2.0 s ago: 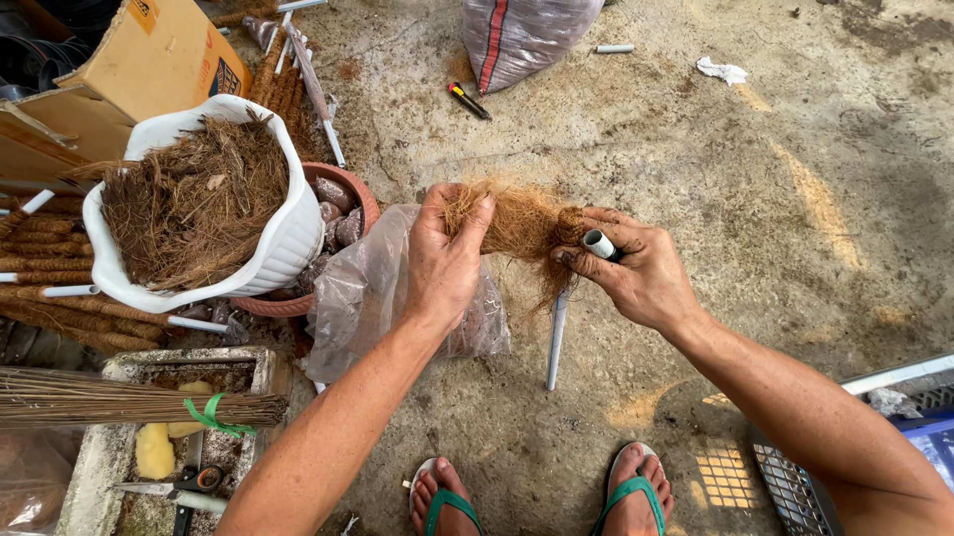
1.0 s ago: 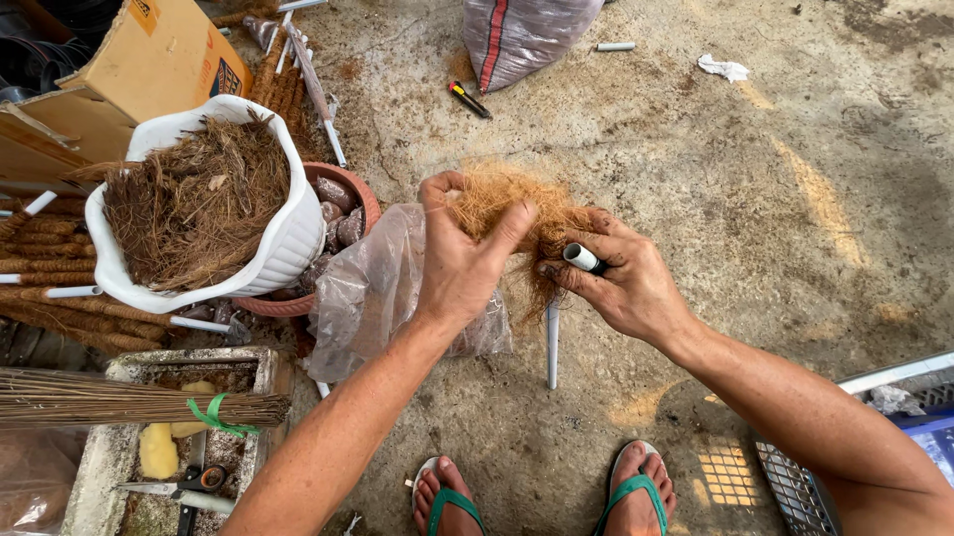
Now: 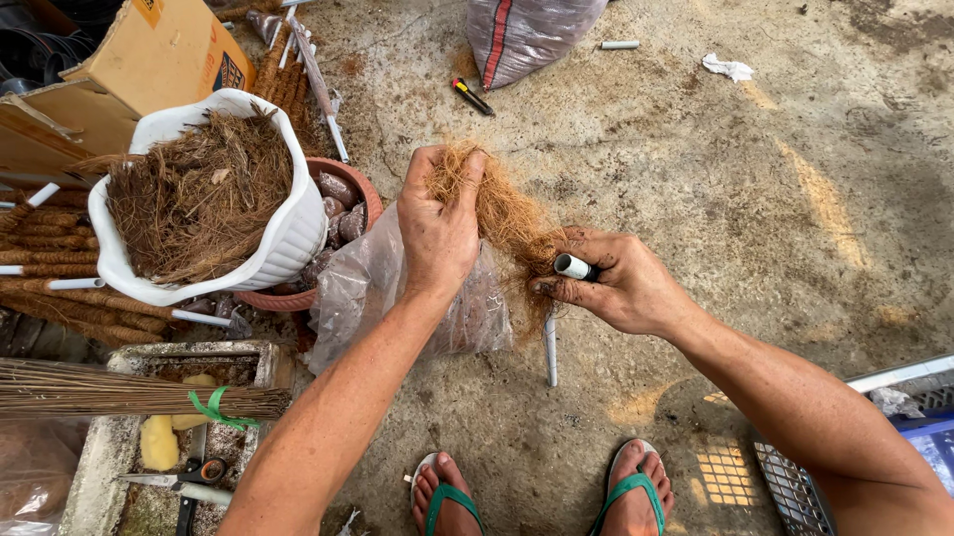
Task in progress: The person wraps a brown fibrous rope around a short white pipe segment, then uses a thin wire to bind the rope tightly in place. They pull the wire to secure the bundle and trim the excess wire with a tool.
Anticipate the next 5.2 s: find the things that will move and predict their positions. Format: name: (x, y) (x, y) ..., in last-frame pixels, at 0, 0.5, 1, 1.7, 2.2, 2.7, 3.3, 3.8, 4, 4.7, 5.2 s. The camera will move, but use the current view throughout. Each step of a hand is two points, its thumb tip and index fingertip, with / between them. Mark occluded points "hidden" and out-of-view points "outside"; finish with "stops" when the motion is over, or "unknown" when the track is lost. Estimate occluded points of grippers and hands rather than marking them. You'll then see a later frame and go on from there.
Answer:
long grey pipe partly wrapped in coir: (549, 298) (548, 300) (569, 291) (566, 285) (582, 289) (602, 274) (575, 293) (563, 298) (558, 301) (552, 309) (571, 293)
short white pipe spool with black thread: (574, 266) (575, 274) (607, 262) (603, 253) (629, 260) (666, 230) (614, 263) (596, 276) (590, 286) (583, 292) (608, 267)
loose tuft of brown coir fibre: (486, 197) (465, 176) (425, 138) (499, 175) (359, 127) (429, 174) (525, 209) (510, 201) (506, 203) (498, 191) (482, 208)
left hand: (478, 159)/(468, 163) (445, 130)/(427, 124) (404, 102)/(395, 99) (490, 142)/(488, 150) (323, 96)/(313, 99) (430, 149)/(425, 160) (530, 200)/(530, 199) (512, 174)/(512, 170) (499, 169)/(498, 161) (465, 150)/(478, 140) (479, 173)/(487, 163)
right hand: (549, 294)/(544, 272) (552, 307)/(538, 279) (576, 291)/(566, 267) (567, 276)/(561, 253) (597, 276)/(588, 250) (623, 248)/(622, 217) (581, 287)/(571, 259) (564, 299)/(558, 266) (560, 310)/(547, 284) (558, 316)/(543, 294) (579, 296)/(563, 272)

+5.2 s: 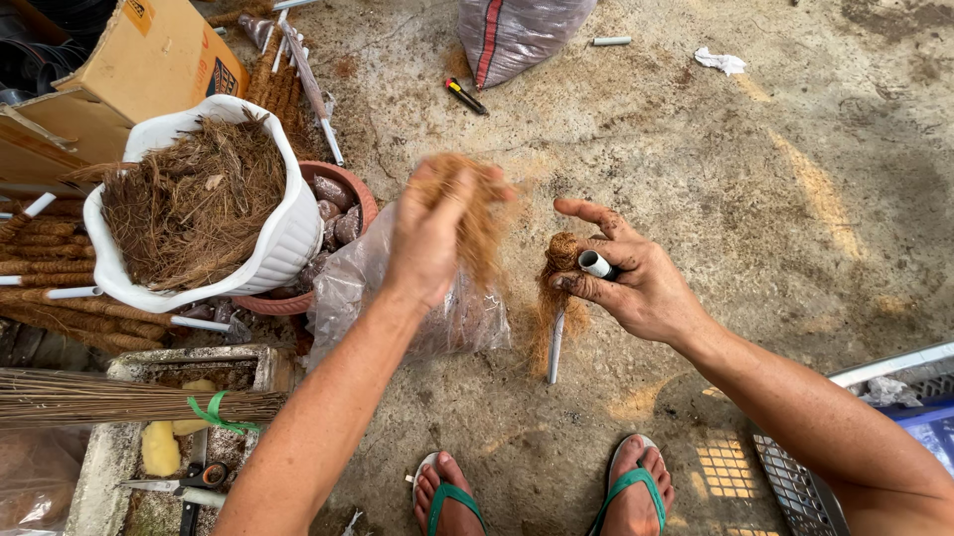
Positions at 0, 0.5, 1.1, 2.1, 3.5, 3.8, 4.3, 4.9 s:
long grey pipe partly wrapped in coir: (560, 292) (567, 291) (569, 291) (586, 283) (578, 293) (583, 286) (589, 281) (557, 319)
short white pipe spool with black thread: (596, 265) (603, 265) (606, 263) (638, 248) (627, 265) (632, 257) (643, 252) (595, 307)
loose tuft of brown coir fibre: (470, 208) (528, 241) (538, 256) (526, 267) (476, 219) (459, 208) (437, 190) (535, 270)
left hand: (466, 174)/(474, 164) (526, 249)/(516, 208) (537, 269)/(537, 211) (484, 318)/(503, 234) (498, 260)/(488, 245) (443, 201)/(455, 199) (429, 204)/(445, 214) (526, 282)/(518, 299)
right hand: (568, 295)/(552, 270) (566, 290)/(557, 259) (575, 290)/(558, 259) (600, 266)/(593, 255) (592, 288)/(578, 260) (593, 277)/(580, 245) (602, 272)/(589, 249) (565, 340)/(539, 295)

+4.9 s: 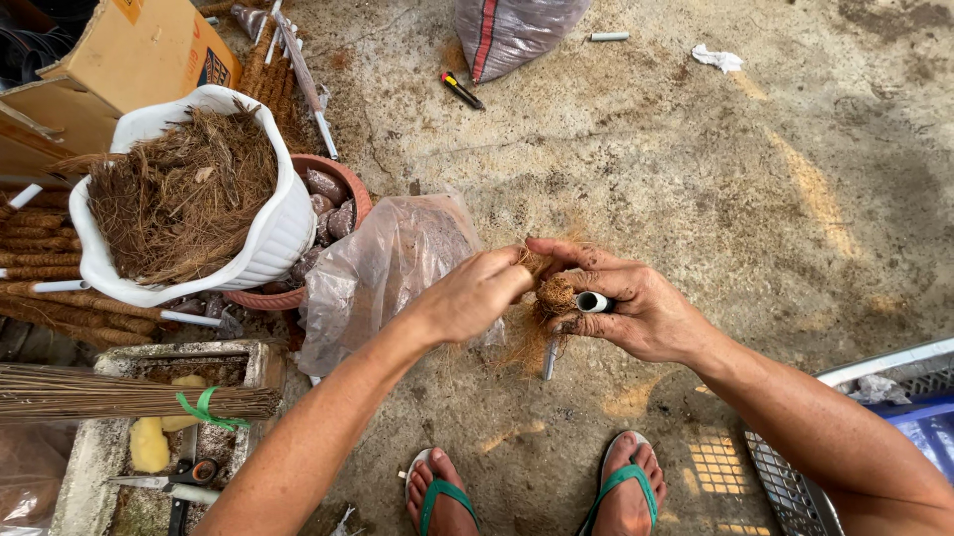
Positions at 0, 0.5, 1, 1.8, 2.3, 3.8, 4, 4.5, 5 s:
long grey pipe partly wrapped in coir: (555, 314) (576, 295) (557, 310) (578, 293) (578, 287) (566, 304) (567, 313) (577, 302) (584, 291)
short white pipe spool with black thread: (593, 302) (625, 273) (596, 298) (625, 270) (625, 263) (605, 294) (611, 297) (626, 283) (636, 269)
loose tuft of brown coir fibre: (532, 265) (502, 212) (540, 245) (493, 227) (534, 258) (529, 283) (530, 284) (536, 293) (535, 300)
left hand: (524, 277)/(515, 295) (495, 238)/(512, 227) (533, 263)/(545, 247) (492, 251)/(494, 231) (523, 283)/(531, 231) (528, 294)/(519, 237) (529, 292)/(525, 226) (543, 310)/(526, 230) (535, 327)/(537, 285)
right hand: (563, 336)/(536, 290) (590, 301)/(572, 271) (565, 328)/(544, 291) (593, 298)/(568, 268) (593, 286)/(572, 262) (576, 325)/(557, 297) (586, 326)/(562, 300) (584, 300)/(566, 260) (591, 282)/(578, 249)

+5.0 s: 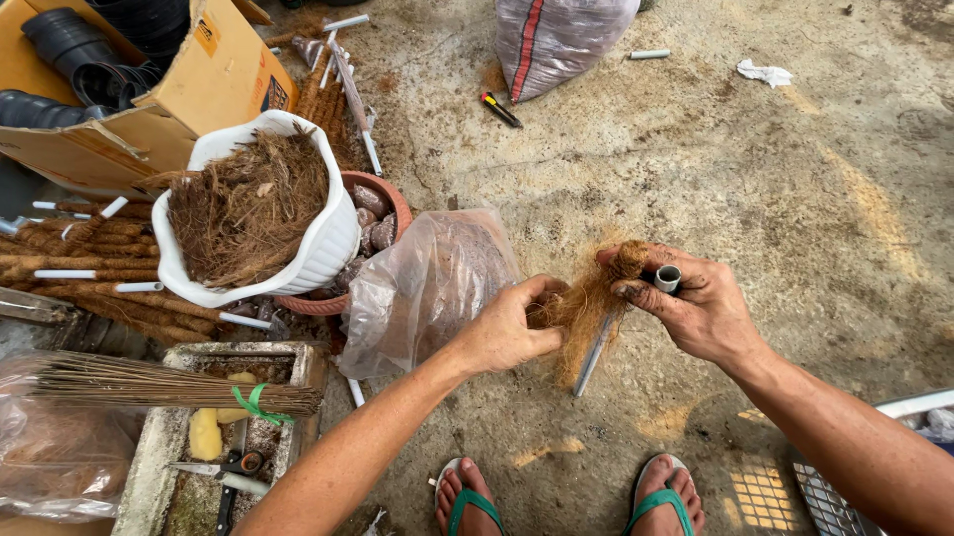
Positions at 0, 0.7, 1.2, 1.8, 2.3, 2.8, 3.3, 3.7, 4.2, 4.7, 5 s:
long grey pipe partly wrapped in coir: (614, 301) (629, 291) (606, 308) (615, 305) (629, 275) (634, 265) (647, 256) (639, 254) stops
short white pipe spool with black thread: (668, 280) (688, 262) (659, 292) (672, 285) (683, 248) stops
loose tuft of brown coir fibre: (566, 308) (569, 310) (578, 302) (552, 284) (553, 280) (609, 266) (625, 263) (616, 253) stops
left hand: (565, 335)/(569, 294) (562, 337)/(558, 308) (578, 292)/(590, 237) (560, 289)/(570, 254) (555, 286)/(558, 261) (606, 292)/(606, 276) (640, 279)/(632, 264) (639, 271)/(633, 253) (643, 284)/(633, 255) (642, 275)/(622, 258) (642, 268)/(627, 260)
right hand: (622, 292)/(609, 259) (639, 272)/(628, 244) (616, 311)/(601, 278) (625, 302)/(611, 263) (639, 253)/(634, 237) (644, 236)/(645, 222) (649, 233)/(651, 221) (646, 234)/(648, 218) (647, 236)/(646, 220) (645, 237)/(645, 226) (642, 239)/(641, 228)

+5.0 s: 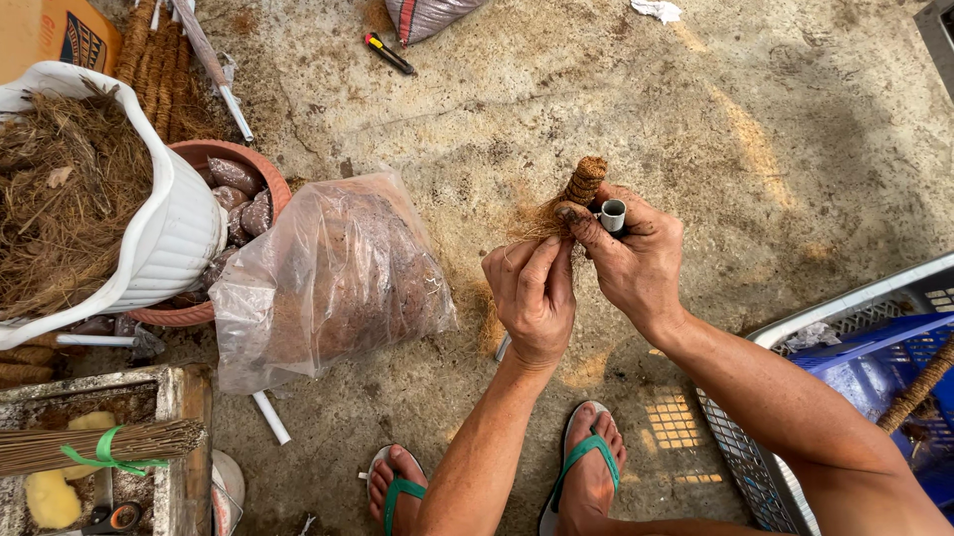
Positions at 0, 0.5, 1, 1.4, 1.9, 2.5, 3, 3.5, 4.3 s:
long grey pipe partly wrapped in coir: (563, 234) (567, 231) (571, 231) (567, 232) (563, 237) (559, 240) (556, 251) (548, 257) (542, 254)
short white pipe spool with black thread: (613, 216) (616, 214) (620, 213) (618, 215) (614, 219) (614, 225) (646, 216) (625, 248) (637, 231)
loose tuft of brown coir fibre: (543, 231) (545, 227) (550, 231) (547, 231) (545, 241) (554, 255) (547, 261) (536, 264) (533, 264)
left hand: (569, 245)/(554, 239) (569, 258)/(561, 229) (573, 258)/(562, 240) (576, 253)/(562, 234) (575, 242)/(559, 230) (574, 241)/(552, 236) (563, 262)/(550, 246) (550, 257)/(544, 237) (534, 257)/(537, 240)
right hand: (569, 214)/(567, 202) (572, 212)/(571, 204) (576, 212)/(578, 213) (574, 212)/(573, 210) (566, 218)/(568, 211) (568, 224)/(570, 203) (608, 228)/(598, 209) (594, 275)/(590, 222) (591, 234)/(590, 216)

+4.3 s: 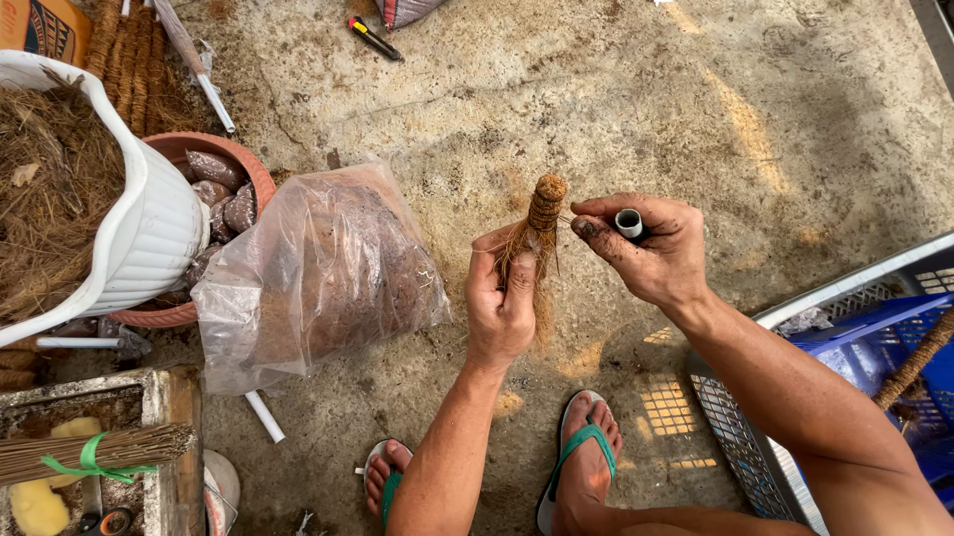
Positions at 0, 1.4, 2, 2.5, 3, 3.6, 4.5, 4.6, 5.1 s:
long grey pipe partly wrapped in coir: (534, 250) (561, 237) (555, 241) stops
short white pipe spool with black thread: (630, 225) (647, 203) (644, 201) (646, 205) stops
loose tuft of brown coir fibre: (525, 261) (537, 250) (510, 258) (483, 294) (510, 275) (549, 247) (546, 242) (545, 238) (545, 233)
left hand: (525, 253)/(528, 235) (536, 258)/(540, 233) (518, 271)/(514, 247) (455, 266)/(456, 270) (524, 290)/(519, 301) (558, 253)/(551, 241) (563, 259)/(547, 236) (561, 278)/(550, 235) (581, 253)/(559, 233)
right hand: (583, 228)/(582, 210) (589, 212)/(581, 188) (587, 212)/(581, 188) (591, 212)/(584, 188) (591, 211)/(581, 188) stops

